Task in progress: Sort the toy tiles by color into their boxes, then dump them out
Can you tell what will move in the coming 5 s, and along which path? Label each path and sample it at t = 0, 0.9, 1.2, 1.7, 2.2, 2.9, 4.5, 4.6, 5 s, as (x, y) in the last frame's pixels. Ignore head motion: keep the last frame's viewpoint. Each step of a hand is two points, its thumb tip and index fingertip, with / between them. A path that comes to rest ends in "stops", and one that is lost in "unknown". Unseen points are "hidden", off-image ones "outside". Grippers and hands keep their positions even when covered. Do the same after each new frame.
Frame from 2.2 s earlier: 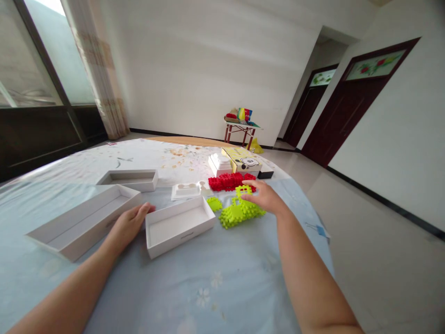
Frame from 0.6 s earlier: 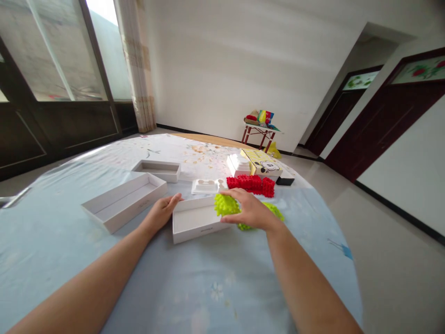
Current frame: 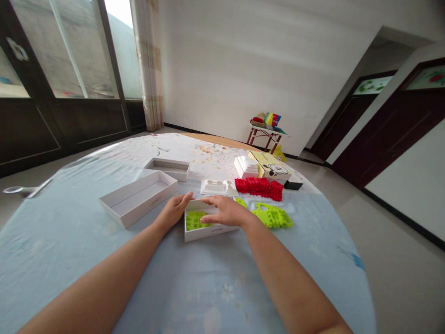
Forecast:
small stack of green tiles with flat top: hidden hidden (260, 217) (257, 216) (230, 208) (196, 217) stops
left hand: (194, 194)/(198, 206) (196, 194)/(198, 205) (195, 194)/(196, 201) (189, 195)/(189, 201) (193, 197)/(189, 209) (192, 196)/(189, 210) unknown
right hand: (201, 223)/(198, 202) (241, 204)/(236, 193) (264, 230)/(258, 204) (262, 227)/(255, 204) (233, 222)/(225, 197) (212, 215)/(206, 204) (274, 227)/(265, 205) stops

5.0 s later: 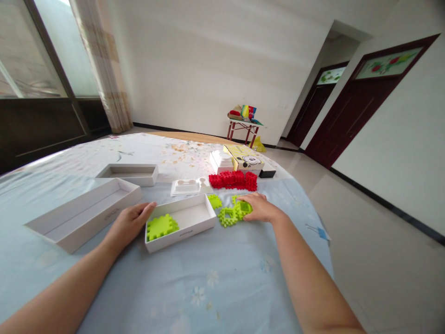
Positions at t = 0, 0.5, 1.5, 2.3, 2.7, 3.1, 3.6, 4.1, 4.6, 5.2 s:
small stack of green square tiles: (243, 209) (221, 201) (185, 223) stops
solid green toothed tile: (215, 200) hidden hidden (213, 199) (217, 198) (224, 193) (219, 199) (217, 200) (217, 201) (209, 195)
right hand: (246, 219)/(236, 200) (222, 213)/(216, 188) (188, 223)/(179, 218) (213, 210)/(208, 197) (218, 203)/(218, 197) (223, 196)/(224, 192) (216, 210)/(217, 198) (213, 211)/(213, 193) (217, 208)/(212, 193) (209, 205)/(201, 183)

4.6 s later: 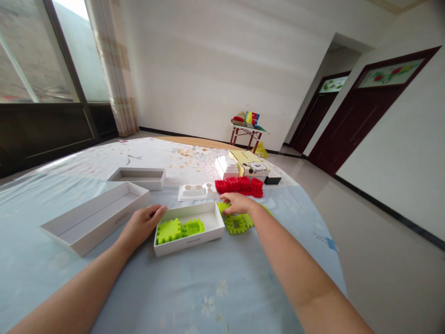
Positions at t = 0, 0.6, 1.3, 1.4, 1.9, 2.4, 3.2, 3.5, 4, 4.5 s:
solid green toothed tile: (223, 207) (217, 200) (192, 225) (193, 226) (193, 226) (193, 226) hidden hidden hidden hidden
green tile with recessed square: hidden hidden hidden hidden (236, 223) (237, 222) (193, 225) stops
hollow green frame tile: hidden hidden hidden hidden hidden (238, 219) (210, 212) (207, 220) (215, 213) (210, 223)
right hand: (224, 214)/(218, 199) (218, 211)/(210, 188) (199, 228)/(190, 214) (198, 230)/(188, 218) (238, 229)/(230, 209) (239, 230)/(230, 210) (207, 225)/(201, 203) (205, 232)/(196, 213) (213, 225)/(206, 206) (211, 232)/(203, 212)

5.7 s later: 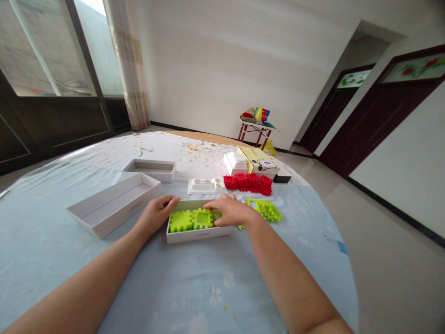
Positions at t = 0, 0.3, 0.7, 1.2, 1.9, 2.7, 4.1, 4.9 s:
pair of green toothed tiles: hidden hidden hidden hidden hidden hidden (253, 212) (244, 217)
right hand: (216, 224)/(203, 209) (216, 225)/(208, 215) (216, 220)/(208, 202) (218, 217)/(209, 209) (217, 221)/(210, 215) (216, 219)/(212, 215) (256, 222)/(247, 206) (247, 227)/(237, 208)

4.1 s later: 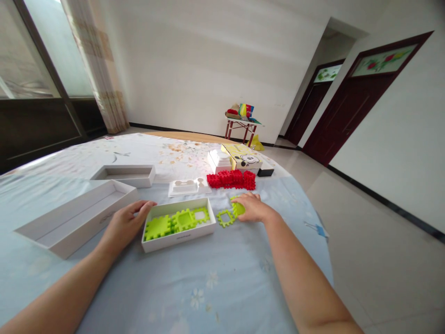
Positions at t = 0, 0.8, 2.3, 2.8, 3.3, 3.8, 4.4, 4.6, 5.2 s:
pair of green toothed tiles: (238, 209) (229, 215) (200, 211) stops
right hand: (240, 218)/(231, 204) (230, 225)/(220, 207) (201, 222)/(190, 200) (202, 221)/(193, 208) (218, 202)/(214, 193) (250, 209)/(253, 192) (237, 213)/(240, 197) (233, 201)/(241, 195) (255, 200)/(252, 187)

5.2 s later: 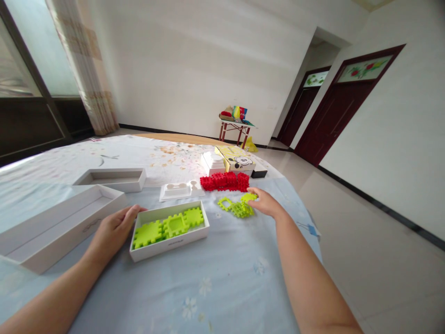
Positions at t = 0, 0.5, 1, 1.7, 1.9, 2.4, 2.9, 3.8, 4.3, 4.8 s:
flat green toothed tiles: (249, 198) (249, 204) (246, 207) (235, 208) (236, 207) (200, 207) (192, 212) stops
right hand: (249, 202)/(245, 189) (255, 213)/(245, 198) (251, 216)/(243, 199) (234, 217)/(231, 200) (236, 215)/(232, 198) (197, 218)/(196, 195) (188, 225)/(189, 200) (196, 223)/(193, 208) (190, 223)/(187, 215) (233, 205)/(232, 193)

